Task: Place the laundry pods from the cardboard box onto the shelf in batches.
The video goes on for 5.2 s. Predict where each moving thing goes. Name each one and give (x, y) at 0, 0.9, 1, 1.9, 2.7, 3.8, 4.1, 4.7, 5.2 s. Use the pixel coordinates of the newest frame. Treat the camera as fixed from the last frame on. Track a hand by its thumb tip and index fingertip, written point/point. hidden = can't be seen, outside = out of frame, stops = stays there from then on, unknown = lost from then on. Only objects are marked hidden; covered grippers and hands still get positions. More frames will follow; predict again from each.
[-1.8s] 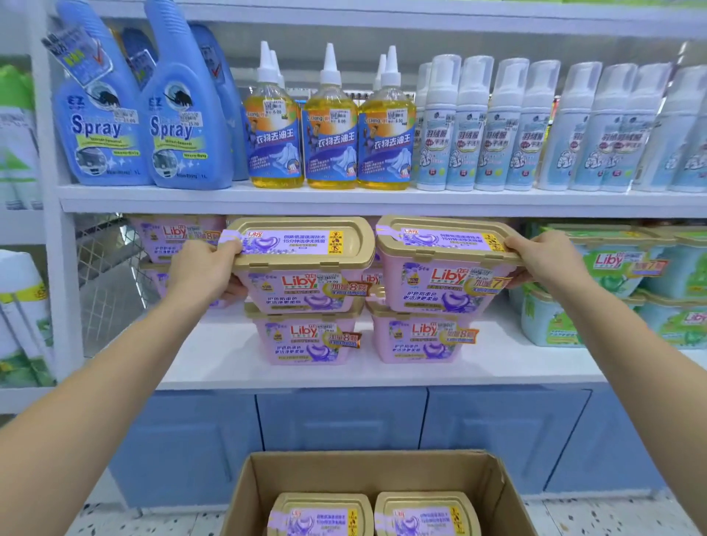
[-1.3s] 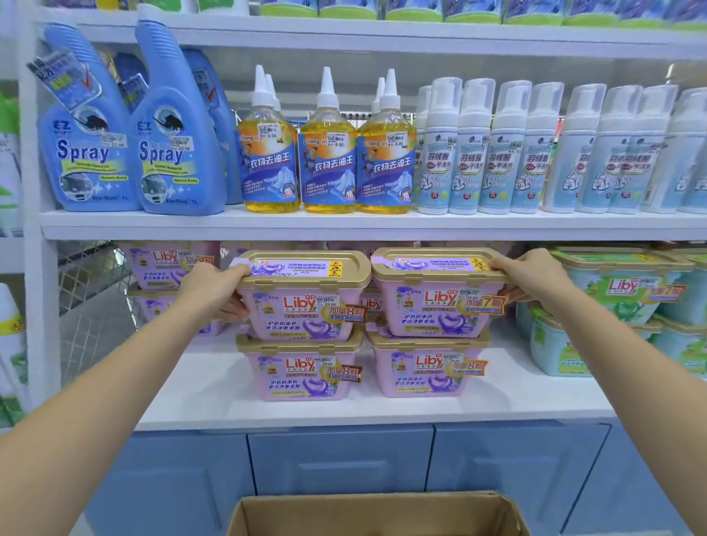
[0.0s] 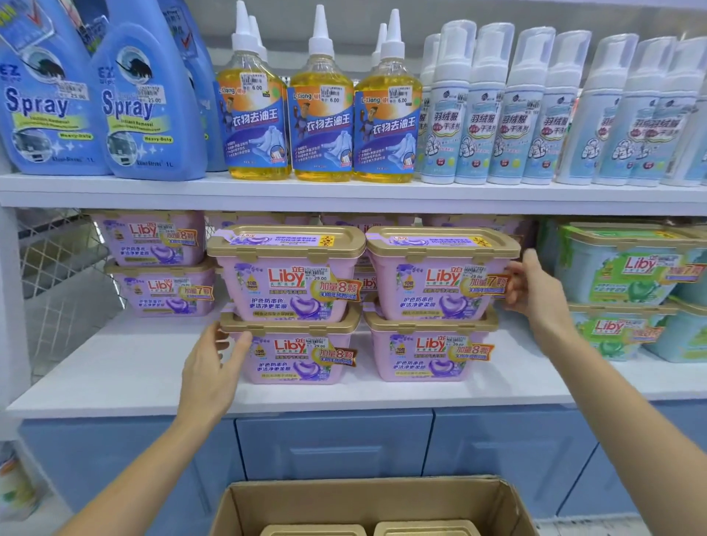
pink laundry pod tub: (287, 273) (295, 266) (311, 263) (365, 250) (369, 254) stops
pink laundry pod tub: (440, 273) (444, 267) (455, 264) (492, 253) stops
pink laundry pod tub: (292, 350) (303, 340) (317, 333) (358, 315) (361, 307) stops
pink laundry pod tub: (430, 348) (435, 338) (444, 331) (477, 318) (493, 310) stops
pink laundry pod tub: (314, 530) (314, 530) (314, 530) (314, 530) (314, 530) outside outside outside (276, 434)
pink laundry pod tub: (426, 529) (426, 529) (426, 529) (426, 529) (426, 529) outside outside outside (477, 405)
left hand: (248, 331)/(236, 321) (301, 356)/(272, 344) (313, 350)/(285, 338) (356, 330)/(325, 322) (323, 360)/(296, 341) outside outside outside (197, 432)/(203, 460)
right hand: (524, 239)/(495, 275) (436, 353)/(468, 337) (443, 347)/(473, 330) (484, 333)/(504, 317) (504, 371)/(533, 353) outside outside outside (540, 388)/(550, 422)

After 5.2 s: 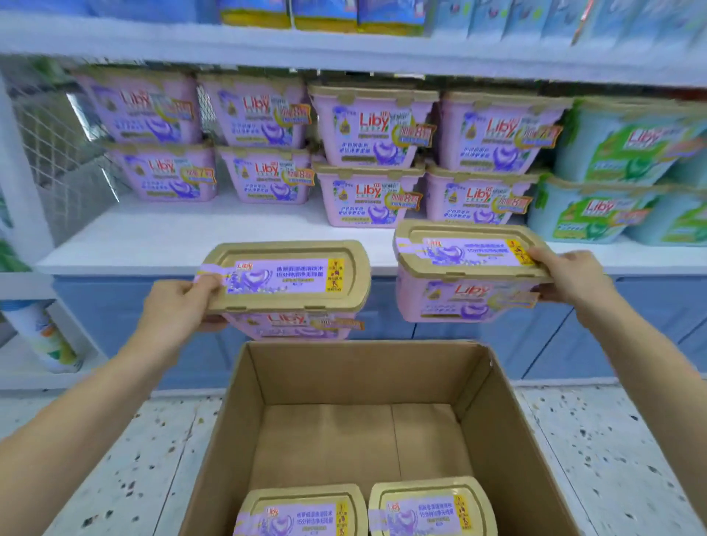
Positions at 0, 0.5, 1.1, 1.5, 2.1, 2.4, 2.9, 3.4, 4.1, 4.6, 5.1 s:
pink laundry pod tub: (287, 287) (282, 212) (290, 213) (294, 214) (294, 226) stops
pink laundry pod tub: (466, 269) (431, 221) (427, 220) (423, 218) (426, 228) stops
pink laundry pod tub: (302, 515) (302, 515) (302, 515) (302, 515) (302, 515) (302, 515) (302, 529) (307, 512) (282, 380) (276, 172) (286, 136)
pink laundry pod tub: (431, 511) (431, 511) (431, 511) (431, 511) (431, 511) (431, 511) (431, 519) (433, 484) (466, 353) (485, 163) (453, 143)
left hand: (219, 277)/(226, 297) (226, 193)/(224, 207) (235, 194)/(236, 210) (240, 188)/(241, 206) (255, 358)/(245, 344) (281, 510)/(264, 469) (261, 527)/(251, 535) (257, 514)/(254, 525) (227, 360)/(215, 391) (187, 130)/(191, 158) (217, 95)/(209, 113)
right hand: (525, 249)/(530, 277) (477, 188)/(487, 216) (472, 180)/(476, 215) (472, 179)/(474, 212) (486, 356)/(482, 352) (471, 496)/(477, 462) (462, 505)/(475, 522) (472, 482)/(481, 507) (520, 326)/(551, 363) (554, 116)/(568, 147) (506, 94)/(520, 126)

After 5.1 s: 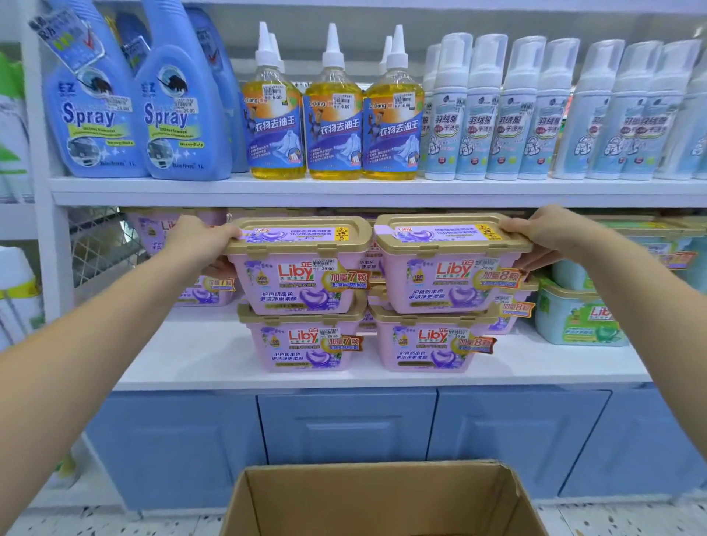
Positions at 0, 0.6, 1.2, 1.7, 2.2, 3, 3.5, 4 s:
pink laundry pod tub: (302, 340) (302, 340) (302, 340) (302, 338) (262, 339) (142, 327) (150, 314) (162, 306)
pink laundry pod tub: (431, 340) (431, 340) (431, 340) (434, 339) (386, 339) (263, 325) (271, 312) (273, 308)
pink laundry pod tub: (298, 263) (301, 266) (298, 265) (300, 264) (262, 263) (134, 255) (143, 249) (153, 244)
pink laundry pod tub: (451, 263) (441, 266) (444, 267) (449, 264) (408, 265) (278, 255) (281, 247) (283, 243)
left hand: (240, 234)/(231, 248) (251, 233)/(243, 249) (278, 337)/(242, 318) (295, 355)/(265, 351) (248, 357)/(223, 352) (137, 347)/(115, 344) (144, 334)/(129, 323) (155, 323)/(141, 313)
right hand: (494, 224)/(511, 249) (489, 229)/(497, 249) (473, 345)/(484, 338) (440, 353)/(462, 351) (389, 349)/(417, 351) (276, 339)/(301, 331) (281, 326)/(306, 325) (287, 319)/(308, 321)

